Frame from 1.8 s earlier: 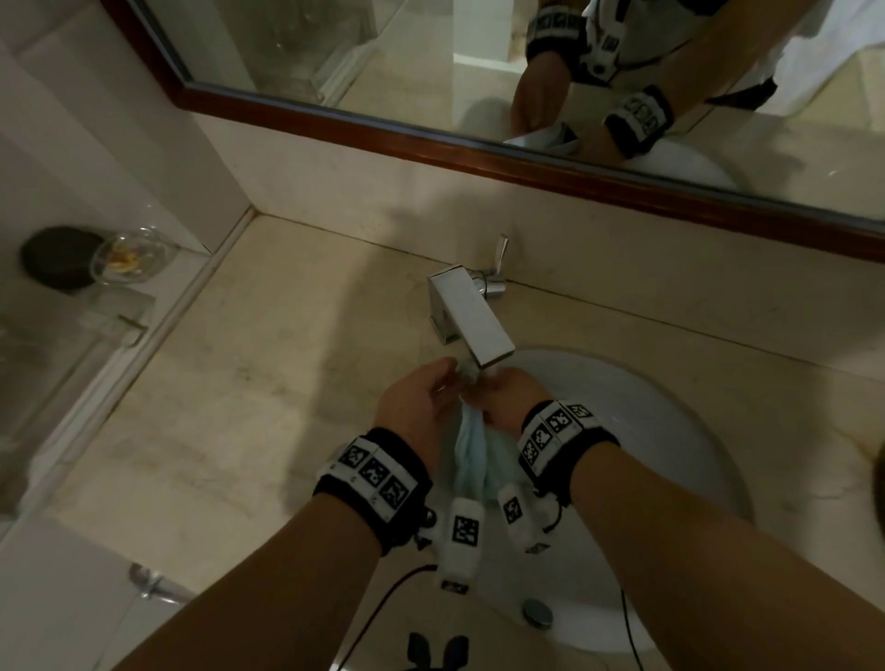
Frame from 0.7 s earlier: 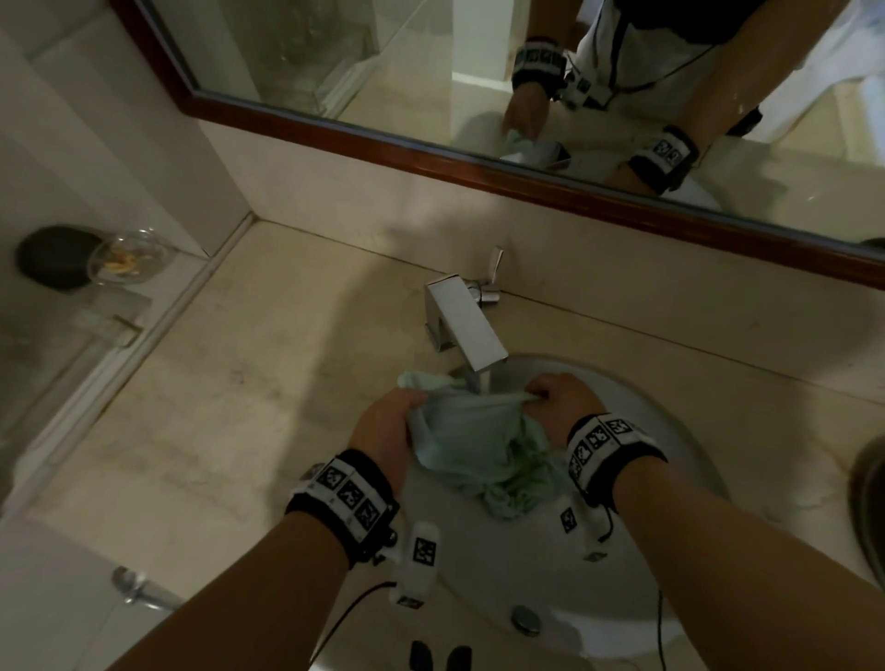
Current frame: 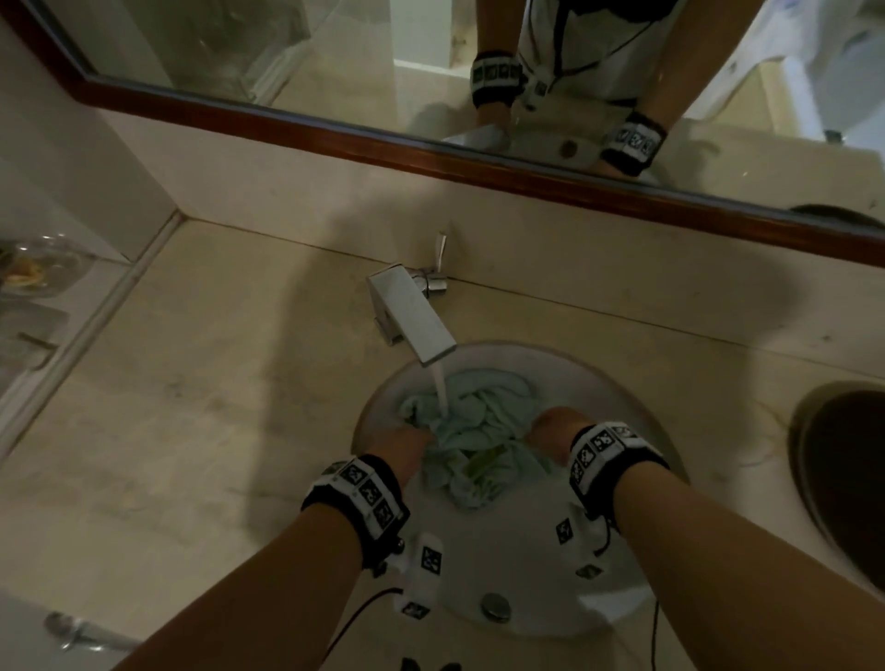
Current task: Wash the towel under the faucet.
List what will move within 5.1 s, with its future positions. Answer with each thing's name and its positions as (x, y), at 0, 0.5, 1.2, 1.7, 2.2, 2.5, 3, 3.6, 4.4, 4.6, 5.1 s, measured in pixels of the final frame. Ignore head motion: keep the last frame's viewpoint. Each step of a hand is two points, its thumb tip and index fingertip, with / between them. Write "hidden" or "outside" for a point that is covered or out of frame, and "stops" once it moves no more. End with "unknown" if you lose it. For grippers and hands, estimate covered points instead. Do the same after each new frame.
light green towel: (473, 436) (478, 430) (479, 402) (447, 412) (485, 400) (516, 402) (485, 408) (430, 407) (507, 405) (482, 407) (429, 440)
left hand: (438, 431)/(437, 442) (463, 449)/(450, 448) (391, 403)/(387, 414) (369, 413)/(364, 418) (404, 384)/(400, 388) (432, 373)/(426, 368) (409, 386)/(402, 366) (383, 391)/(379, 378) (442, 380)/(442, 369) (414, 384)/(416, 379) (371, 441)/(372, 449)
right hand: (522, 431)/(531, 438) (513, 437)/(516, 444) (558, 347)/(550, 356) (505, 365)/(503, 363) (578, 356)/(582, 353) (612, 395)/(616, 375) (552, 397)/(565, 394) (466, 386)/(465, 383) (563, 370)/(567, 379) (535, 364)/(538, 373) (452, 379)/(454, 379)

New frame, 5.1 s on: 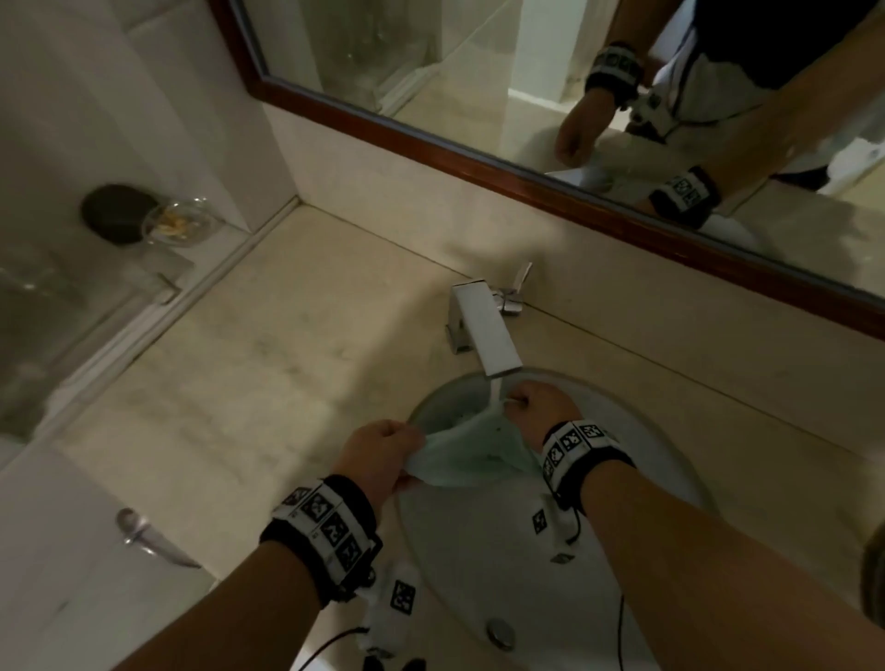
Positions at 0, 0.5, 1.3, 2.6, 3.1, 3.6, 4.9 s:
light green towel: (473, 451) (489, 453) (629, 490) (488, 473) (486, 479) (511, 472) (487, 420)
left hand: (421, 436)/(421, 443) (457, 462)/(439, 454) (570, 415)/(533, 423) (451, 407)/(450, 420) (475, 362)/(489, 397) (479, 435)/(474, 411) (465, 391)/(465, 394)
right hand: (507, 400)/(508, 400) (530, 395)/(527, 393) (722, 362)/(737, 400) (531, 413)/(525, 426) (510, 426)/(503, 438) (529, 467)/(560, 434) (497, 413)/(496, 404)

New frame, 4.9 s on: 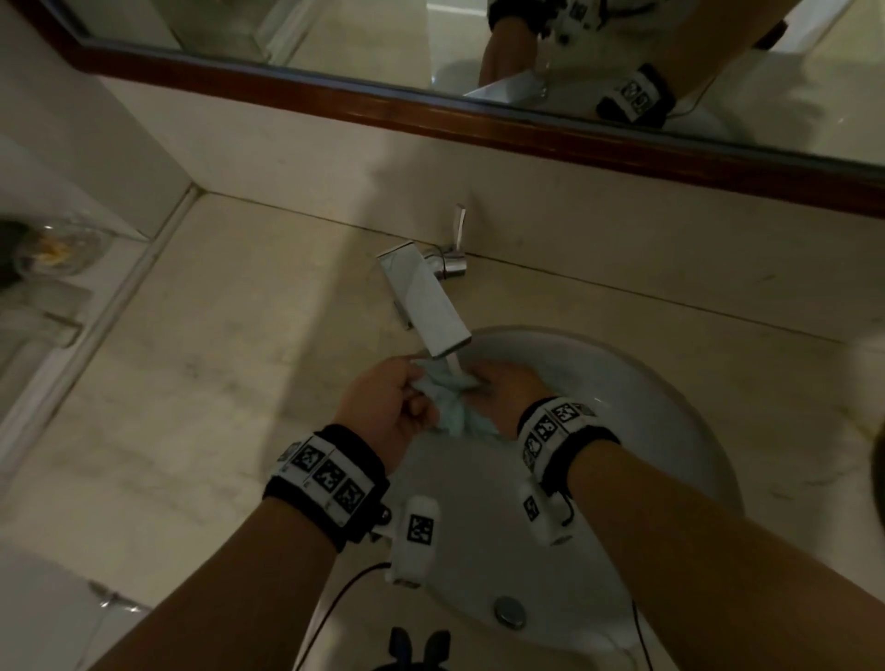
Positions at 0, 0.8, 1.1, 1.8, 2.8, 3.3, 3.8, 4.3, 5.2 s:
light green towel: (452, 398) (508, 395) (457, 411) (469, 417) (464, 431) (471, 415) (473, 425) (475, 396) (491, 506)
left hand: (419, 374)/(417, 379) (505, 396)/(491, 378) (441, 411)/(442, 383) (433, 413)/(446, 430) (461, 406)/(472, 414) (474, 390)/(477, 401) (456, 413)/(470, 395) (467, 397)/(438, 398) (404, 466)/(391, 447)
right hand: (463, 387)/(463, 375) (529, 331)/(516, 344) (484, 353)/(479, 352) (463, 391)/(459, 367) (459, 371)/(466, 397) (493, 437)/(482, 418) (458, 401)/(467, 381) (497, 374)/(501, 354) (528, 433)/(501, 429)

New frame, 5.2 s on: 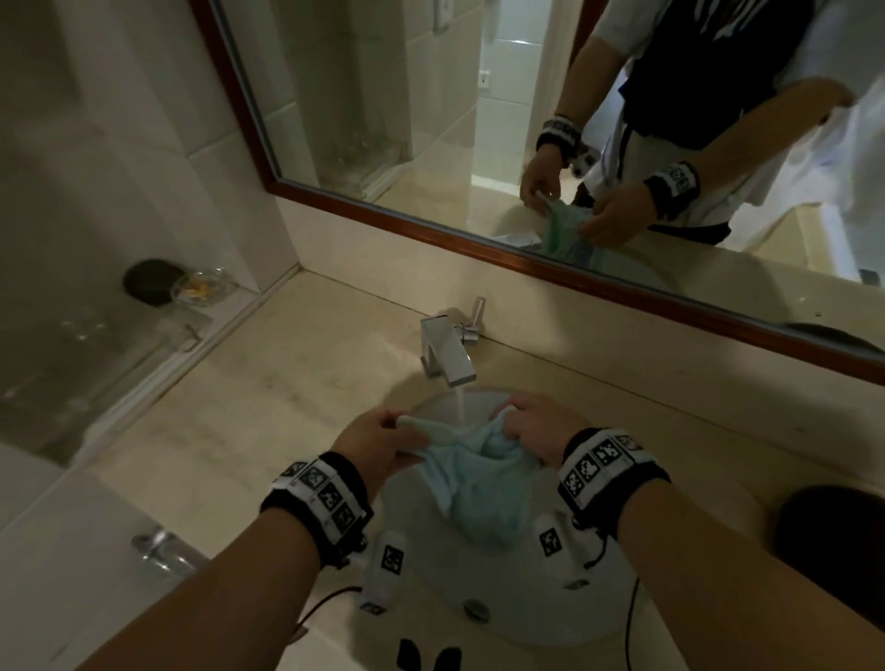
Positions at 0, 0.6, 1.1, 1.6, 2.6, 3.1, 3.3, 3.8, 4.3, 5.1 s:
light green towel: (477, 470) (405, 425) (430, 429) (429, 437) (448, 453) (464, 453) (471, 447) (512, 421) (485, 454) (476, 461)
left hand: (424, 441)/(418, 427) (402, 394)/(384, 358) (437, 418)/(423, 361) (432, 417)/(429, 369) (448, 400)/(449, 389) (485, 401)/(475, 408) (459, 418)/(458, 417) (497, 397)/(484, 388) (457, 452)/(447, 451) (450, 396)/(458, 412)
right hand: (506, 428)/(489, 427) (404, 426)/(399, 427) (504, 376)/(500, 364) (463, 377)/(454, 346) (535, 423)/(509, 409) (472, 424)/(482, 412) (488, 429)/(484, 421) (544, 392)/(532, 388) (515, 453)/(506, 454) (503, 427)/(499, 441)

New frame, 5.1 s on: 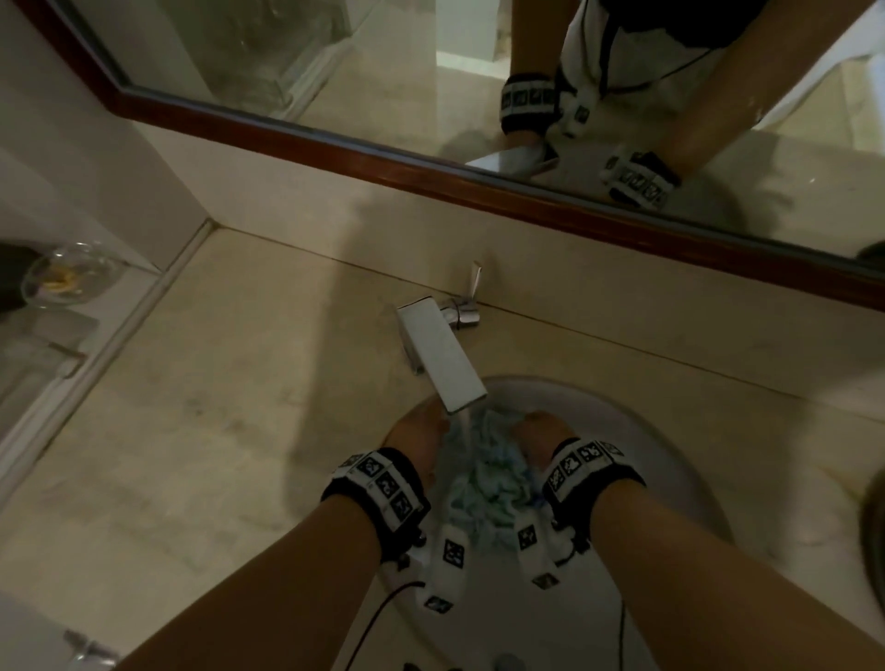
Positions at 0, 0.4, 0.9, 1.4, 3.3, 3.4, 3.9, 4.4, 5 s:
light green towel: (488, 477) (477, 485) (494, 488) (500, 446) (485, 484) (487, 482) (507, 459) (520, 467) (458, 491)
left hand: (446, 403)/(459, 417) (448, 409)/(470, 427) (464, 410)/(485, 450) (452, 435)/(469, 456) (444, 453)/(452, 462) (445, 459)/(446, 469) (459, 464)/(436, 462) (425, 473)/(409, 473) (397, 443)/(393, 450)
right hand: (517, 423)/(512, 438) (480, 437)/(489, 426) (517, 468)/(516, 453) (541, 416)/(537, 431) (502, 445)/(505, 446) (512, 444)/(517, 439) (573, 417)/(567, 401) (620, 436)/(590, 395) (493, 434)/(488, 445)

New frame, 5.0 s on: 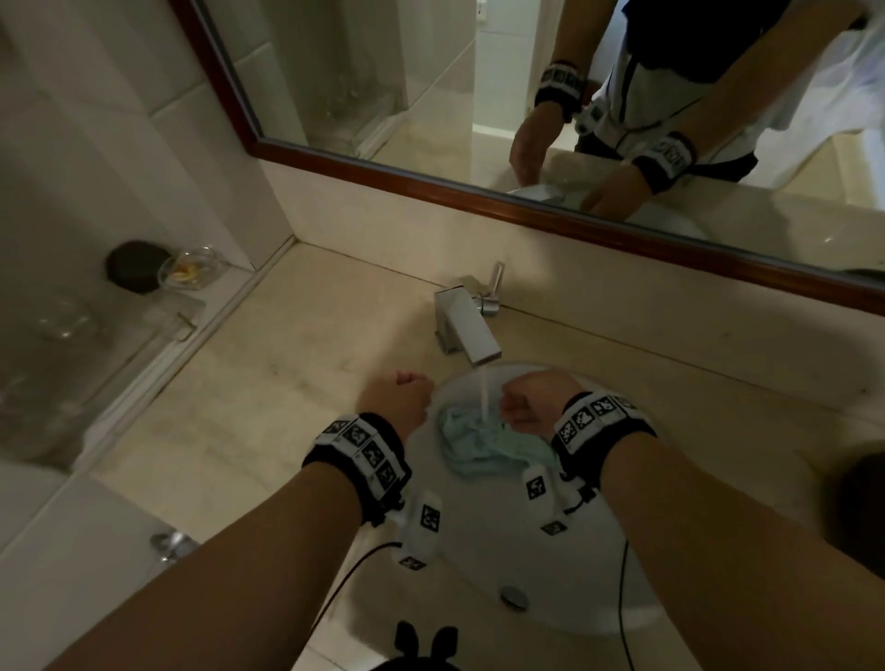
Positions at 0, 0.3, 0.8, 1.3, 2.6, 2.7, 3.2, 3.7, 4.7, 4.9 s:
light green towel: (487, 443) (487, 443) (512, 436) (509, 430) (502, 417) (503, 416) (484, 421) (504, 416) (582, 471) (551, 481)
left hand: (432, 387)/(429, 392) (453, 395)/(454, 407) (487, 390)/(495, 404) (494, 427)/(493, 429) (509, 383)/(497, 396) (494, 379)/(489, 399) (502, 386)/(491, 406) (513, 423)/(510, 415) (545, 444)/(564, 428) (534, 419)/(538, 433)
right hand: (505, 390)/(501, 399) (487, 372)/(479, 372) (537, 429)/(541, 433) (531, 421)/(525, 424) (519, 320)/(512, 313) (517, 311)/(511, 300) (505, 307)/(479, 277) (545, 398)/(546, 410) (604, 462)/(588, 465) (579, 477)/(590, 461)

